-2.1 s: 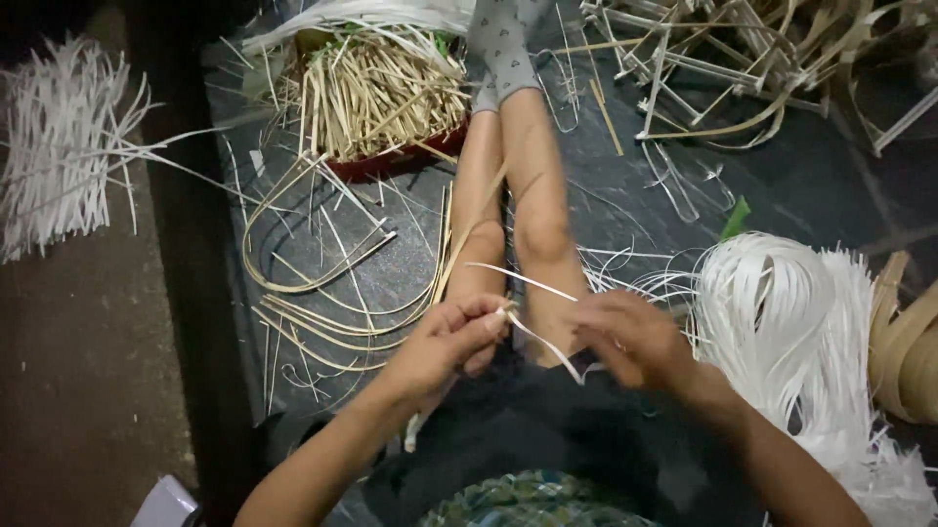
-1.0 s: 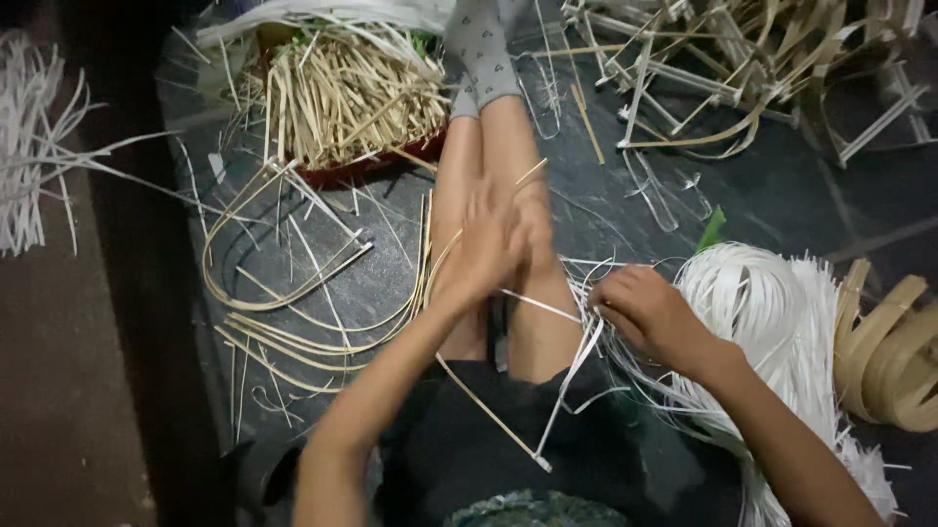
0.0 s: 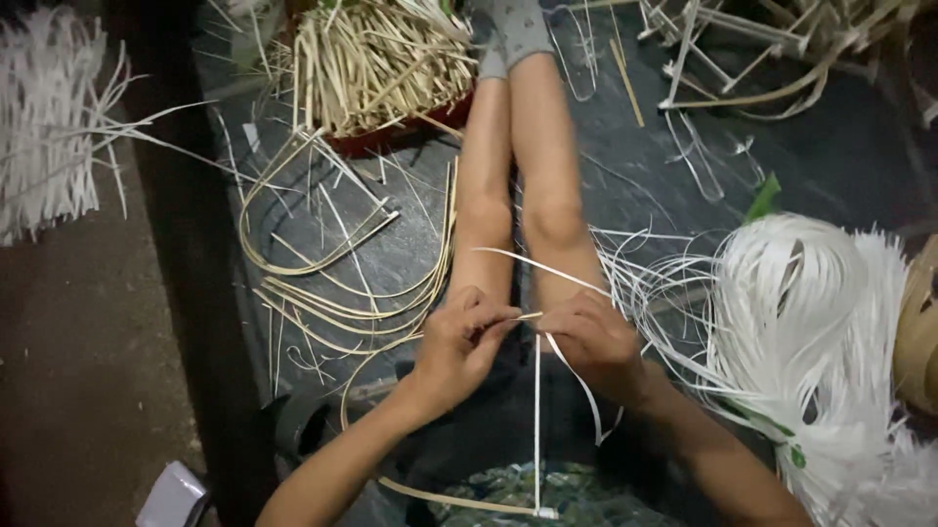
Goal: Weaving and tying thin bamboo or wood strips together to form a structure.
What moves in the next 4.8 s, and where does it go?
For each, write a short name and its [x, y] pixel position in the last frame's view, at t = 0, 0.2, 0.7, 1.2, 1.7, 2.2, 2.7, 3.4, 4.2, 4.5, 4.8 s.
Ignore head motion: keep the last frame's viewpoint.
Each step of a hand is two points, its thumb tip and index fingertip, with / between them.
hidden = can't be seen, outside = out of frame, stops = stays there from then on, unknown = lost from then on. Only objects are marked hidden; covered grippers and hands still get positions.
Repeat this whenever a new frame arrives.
bamboo arch with white-wrapped crossbar: [388, 476] [354, 456] [522, 336] [433, 317] [404, 336] [337, 450] [342, 455] [346, 449] [334, 458] stops
left hand: [504, 321]/[513, 309] [496, 317]/[505, 309] [496, 304]/[506, 291] [306, 274]/[316, 266] [362, 333]/[355, 298] [538, 396]/[516, 352] [531, 397]/[522, 365] [517, 401]/[520, 377] [494, 395]/[520, 367] stops
right hand: [546, 328]/[547, 323] [536, 326]/[535, 315] [538, 292]/[533, 278] [573, 311]/[574, 303] [555, 324]/[554, 314] [541, 351]/[531, 338] [518, 343]/[515, 344] [535, 351]/[534, 352] [552, 360]/[549, 338] [542, 416]/[533, 414] [538, 335]/[536, 359]

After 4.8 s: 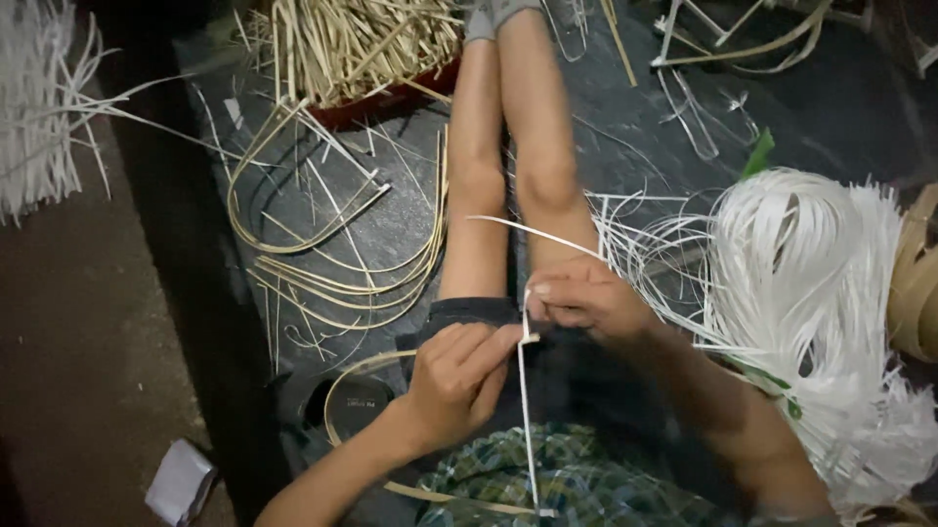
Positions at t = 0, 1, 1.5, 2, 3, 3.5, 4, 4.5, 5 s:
bamboo arch with white-wrapped crossbar: [330, 422] [331, 417] [505, 394] [502, 383] [531, 399] [532, 399] [457, 351] [488, 399] [505, 434]
left hand: [497, 356]/[517, 326] [487, 338]/[505, 312] [499, 292]/[509, 277] [471, 282]/[478, 264] [505, 299]/[519, 287] [516, 307]/[530, 294] [507, 277]/[520, 261] [519, 314]/[534, 298] [545, 357]/[553, 378]
right hand: [540, 293]/[539, 317] [538, 280]/[548, 305] [544, 304]/[537, 272] [540, 313]/[525, 302] [538, 297]/[534, 280] [521, 308]/[515, 298] [575, 256]/[560, 219] [562, 307]/[563, 316] [532, 328]/[531, 327]

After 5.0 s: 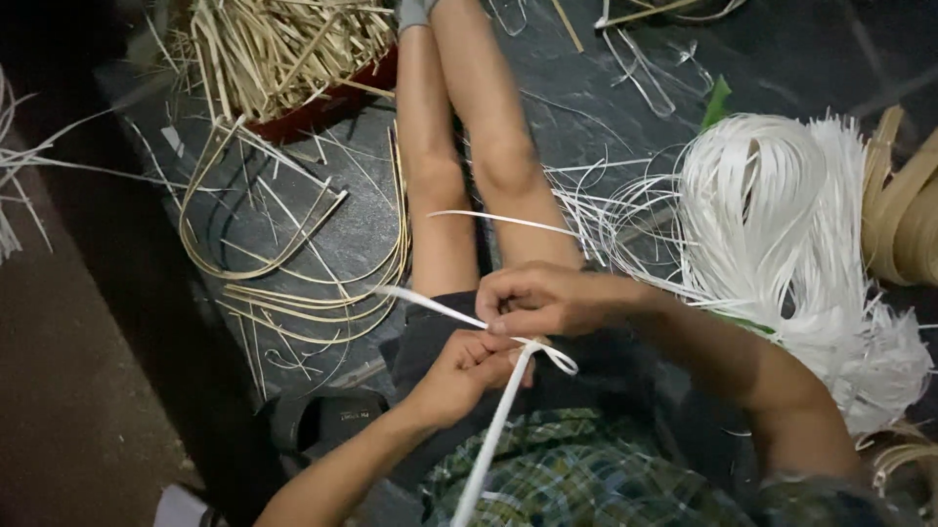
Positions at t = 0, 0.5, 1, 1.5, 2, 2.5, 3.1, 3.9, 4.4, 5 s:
bamboo arch with white-wrapped crossbar: [492, 436] [460, 431] [317, 201] [308, 196] [361, 177] [439, 205] [479, 200] [209, 210] stops
long curved bamboo strip: hidden hidden hidden hidden hidden hidden hidden [371, 307] [348, 274] [316, 294]
green-handled scissors: hidden hidden hidden [659, 311] [637, 330] [678, 372] [585, 376] hidden hidden hidden
thin white strip offcut: [506, 218] [506, 218] [506, 218] [506, 218] [506, 218] [506, 218] [506, 218] [506, 218] [619, 153] hidden
left hand: [517, 356]/[528, 375] [531, 358]/[551, 353] [336, 252]/[353, 229] [386, 218]/[394, 211] [434, 243]/[430, 216] [509, 294]/[518, 275] [530, 317]/[539, 296] [412, 259]/[404, 256] [353, 268]/[346, 257] [343, 308]/[345, 295]
right hand: [497, 330]/[497, 329] [430, 266]/[428, 246] [584, 207]/[574, 211] [583, 325]/[581, 318] [640, 353]/[648, 324] [657, 402]/[651, 372] [570, 388]/[561, 377] [617, 300]/[614, 282] [597, 181]/[607, 177] [444, 210]/[432, 183]

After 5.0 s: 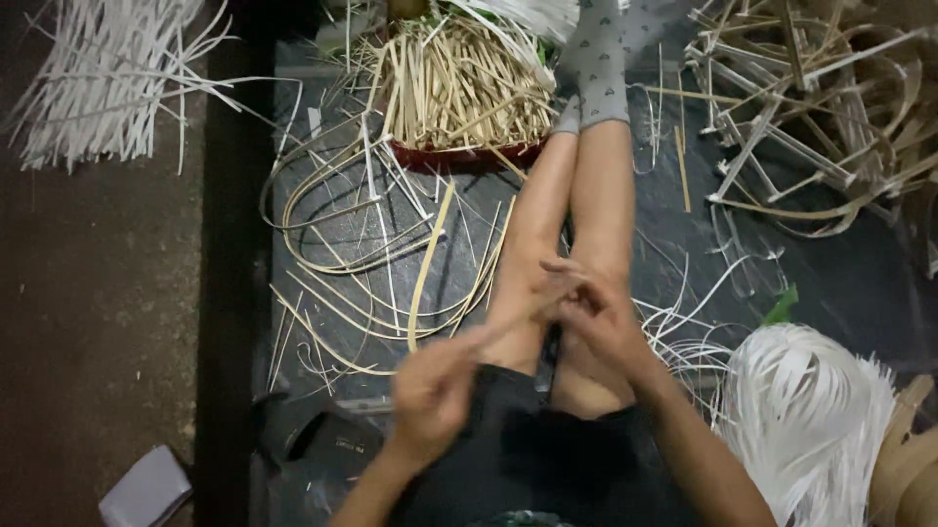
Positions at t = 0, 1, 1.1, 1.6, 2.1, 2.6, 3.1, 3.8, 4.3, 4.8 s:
long curved bamboo strip: [415, 322] [388, 326] [389, 329] [404, 348] [404, 348] [404, 348] [404, 348] [398, 348] [402, 335] [444, 332]
short bamboo stick: hidden hidden hidden [482, 256] [530, 377] [584, 374] [526, 359] [583, 336] [552, 328] [541, 326]
left hand: [459, 356]/[463, 344] [532, 397]/[555, 366] [532, 399]/[554, 366] [461, 282]/[480, 258] [536, 346]/[544, 326] [556, 382]/[587, 355] [531, 348]/[543, 320] [513, 470]/[533, 443] [503, 445]/[519, 433] [552, 393]/[570, 371]
right hand: [567, 297]/[560, 265] [445, 174]/[439, 148] [446, 168]/[440, 149] [528, 321]/[520, 306] [594, 378]/[574, 346] [595, 374]/[569, 368] [590, 361]/[585, 327] [628, 372]/[627, 361] [598, 365]/[592, 355] [594, 381]/[580, 370]

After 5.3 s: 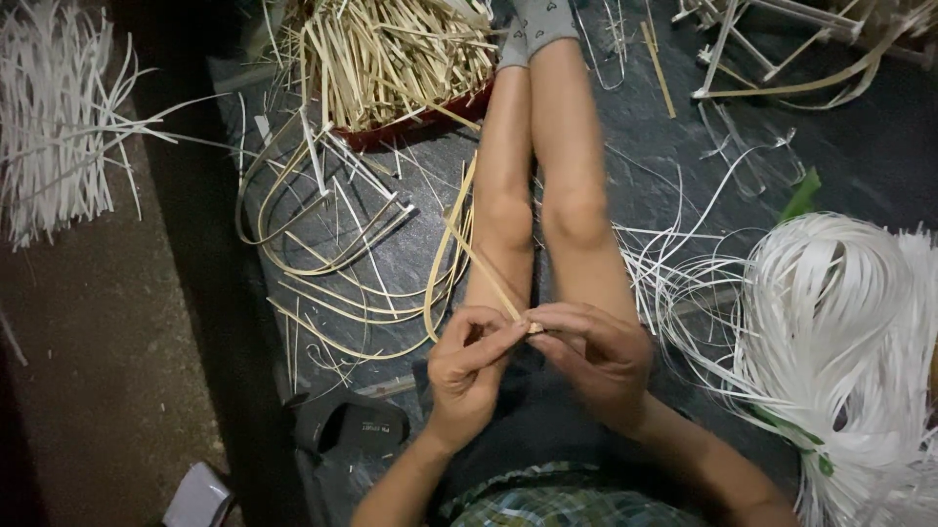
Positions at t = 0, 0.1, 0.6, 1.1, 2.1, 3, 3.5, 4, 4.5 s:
long curved bamboo strip: [429, 293] [429, 292] [452, 260] [363, 276] [415, 272] [390, 308] [400, 315] [413, 305] [410, 306]
short bamboo stick: [488, 277] [491, 280] [542, 354] [489, 332] [460, 347] [481, 325] [493, 312] stops
white binding strip: hidden hidden hidden hidden [523, 212] [488, 295] [540, 291] [540, 312] [549, 306]
left hand: [513, 345]/[523, 327] [512, 346]/[524, 328] [527, 357]/[529, 340] [491, 335]/[489, 327] [449, 355]/[453, 333] [546, 373]/[564, 359] [490, 328]/[495, 307] stops
right hand: [543, 342]/[539, 320] [543, 339]/[539, 320] [556, 356]/[565, 341] [701, 279]/[704, 272] [487, 343]/[455, 289] [526, 333]/[511, 319] [558, 298]/[535, 290] [529, 315]/[525, 302] [537, 309]/[534, 294]

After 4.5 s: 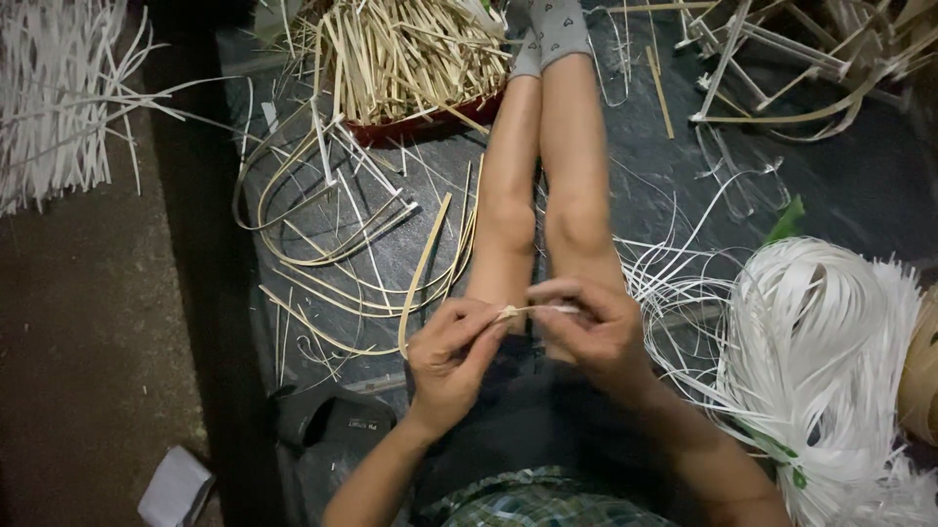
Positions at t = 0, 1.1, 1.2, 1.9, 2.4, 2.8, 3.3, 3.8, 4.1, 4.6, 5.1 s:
long curved bamboo strip: [405, 307] [409, 310] [408, 310] [414, 312] [415, 313] [359, 312] [373, 309] [386, 318] [379, 309] [401, 302] [396, 298]
short bamboo stick: [504, 315] [505, 316] [507, 315] [513, 315] [513, 316] [525, 320] [526, 344] [533, 334] [551, 329] [564, 351] [583, 373]
white binding strip: [554, 309] [550, 310] [554, 313] [554, 316] [552, 319] [540, 340] [533, 332] [541, 307] [555, 354] [567, 318] [576, 332]
left hand: [497, 327]/[500, 306] [501, 329]/[502, 309] [502, 330]/[504, 310] [506, 331]/[510, 309] [507, 329]/[512, 308] [516, 331]/[522, 313] [523, 353]/[525, 340] [521, 348]/[527, 334] [535, 334]/[545, 321] [551, 359]/[556, 345] [567, 379]/[572, 359]
right hand: [542, 311]/[540, 297] [555, 315]/[544, 312] [549, 316]/[546, 308] [541, 318]/[538, 309] [534, 323]/[529, 311] [543, 344]/[545, 327] [544, 323]/[540, 307] [541, 303]/[568, 297] [549, 383]/[557, 384] [561, 349]/[547, 349] [586, 312]/[588, 338]

